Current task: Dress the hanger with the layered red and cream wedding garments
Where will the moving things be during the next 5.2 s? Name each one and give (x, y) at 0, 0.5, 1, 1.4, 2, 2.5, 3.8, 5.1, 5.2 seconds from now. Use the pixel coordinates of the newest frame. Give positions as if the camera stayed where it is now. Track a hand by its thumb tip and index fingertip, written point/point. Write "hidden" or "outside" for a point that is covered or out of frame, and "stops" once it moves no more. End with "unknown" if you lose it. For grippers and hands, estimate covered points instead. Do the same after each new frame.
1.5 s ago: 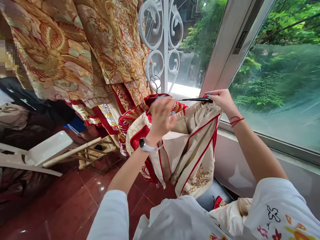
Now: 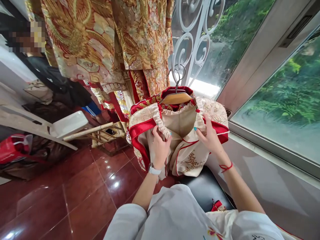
left hand: (166, 135)/(156, 125) (171, 128)/(170, 115) (168, 150)/(166, 148) (173, 164)/(172, 159) (176, 168)/(175, 168) (174, 168)/(176, 169) (174, 161)/(176, 161) (170, 149)/(173, 146) (170, 149)/(172, 147)
right hand: (196, 130)/(200, 114) (179, 131)/(176, 117) (176, 159)/(173, 154) (173, 160)/(173, 156) (179, 166)/(180, 165) (181, 168)/(182, 166) (174, 166)/(176, 168) (173, 170)/(176, 173) (173, 171)/(176, 173)

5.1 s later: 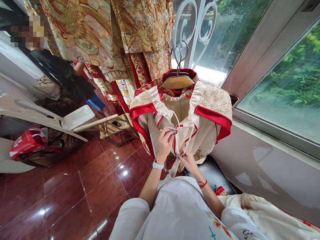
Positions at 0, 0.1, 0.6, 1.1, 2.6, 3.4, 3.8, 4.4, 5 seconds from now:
left hand: (173, 134)/(175, 132) (173, 134)/(175, 132) (176, 129)/(177, 130) (173, 122)/(175, 122) (171, 111)/(175, 111) (173, 143)/(174, 138) (145, 131)/(145, 128) (145, 106)/(146, 111) (141, 107)/(141, 106)
right hand: (176, 155)/(180, 158) (176, 155)/(180, 158) (178, 151)/(181, 154) (176, 153)/(180, 155) (175, 152)/(180, 155) (180, 151)/(183, 154) (219, 118)/(235, 106) (227, 91)/(221, 79) (227, 91)/(223, 81)

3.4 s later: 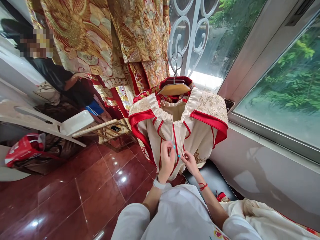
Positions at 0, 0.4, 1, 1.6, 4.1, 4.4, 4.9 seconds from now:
left hand: (172, 148)/(172, 143) (143, 137)/(143, 134) (143, 112)/(144, 117) (139, 114)/(140, 113) unknown
right hand: (178, 156)/(182, 159) (216, 123)/(230, 111) (223, 96)/(217, 85) (223, 97)/(218, 87) (180, 132)/(180, 136) (167, 115)/(171, 119) (166, 118)/(173, 120)

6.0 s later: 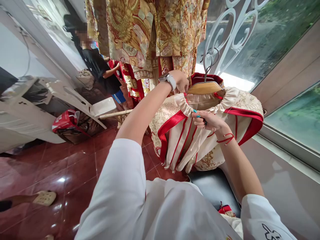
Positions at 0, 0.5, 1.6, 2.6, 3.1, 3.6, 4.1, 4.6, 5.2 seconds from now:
cream skirt with red trim: (202, 131) (199, 129) (197, 131) (200, 126) (197, 127) (197, 127) (198, 127) (199, 125) (199, 124)
left hand: (180, 95)/(182, 95) (185, 84)/(188, 81) (208, 162)/(199, 175) (207, 155)/(199, 168) (210, 155)/(205, 167) (206, 157)/(201, 170) (192, 152)/(187, 163) (198, 154)/(191, 164) (200, 154)/(197, 167)
right hand: (190, 116)/(199, 118) (194, 110)/(202, 113) unknown

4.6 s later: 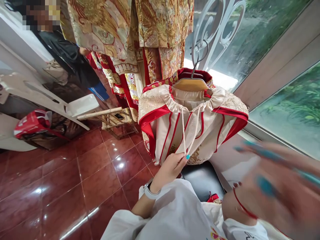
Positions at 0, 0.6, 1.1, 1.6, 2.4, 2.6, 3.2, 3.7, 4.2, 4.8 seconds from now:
left hand: (189, 156)/(182, 166) (191, 157)/(188, 170) (191, 161)/(185, 170) (183, 147)/(182, 138) (187, 135)/(187, 135) (191, 132)/(190, 126) (195, 133)/(191, 123) (182, 130)/(182, 131) (170, 156)/(164, 155) (108, 144)/(110, 153)

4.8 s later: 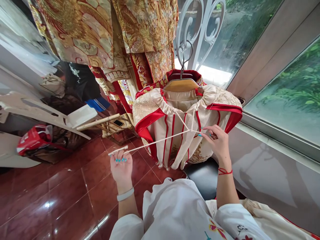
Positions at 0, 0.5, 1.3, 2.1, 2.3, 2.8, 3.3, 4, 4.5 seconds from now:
cream skirt with red trim: (185, 125) (183, 127) (185, 125) (184, 130) (184, 131) (184, 131) (184, 131) (185, 129) (185, 129)
left hand: (107, 153)/(110, 161) (118, 152)/(119, 151) (172, 112)/(171, 118) (181, 108)/(183, 101) (185, 105)/(188, 101) (168, 105)/(169, 109) (169, 111)/(169, 113) (162, 119)/(168, 115) (138, 108)/(135, 101)
right hand: (202, 131)/(203, 131) (210, 120)/(209, 122) (196, 111)/(195, 117) (191, 98)/(190, 99) (177, 107)/(179, 107) (205, 98)/(204, 103) (203, 108)/(203, 111) (217, 101)/(219, 106) (224, 106)/(230, 93)

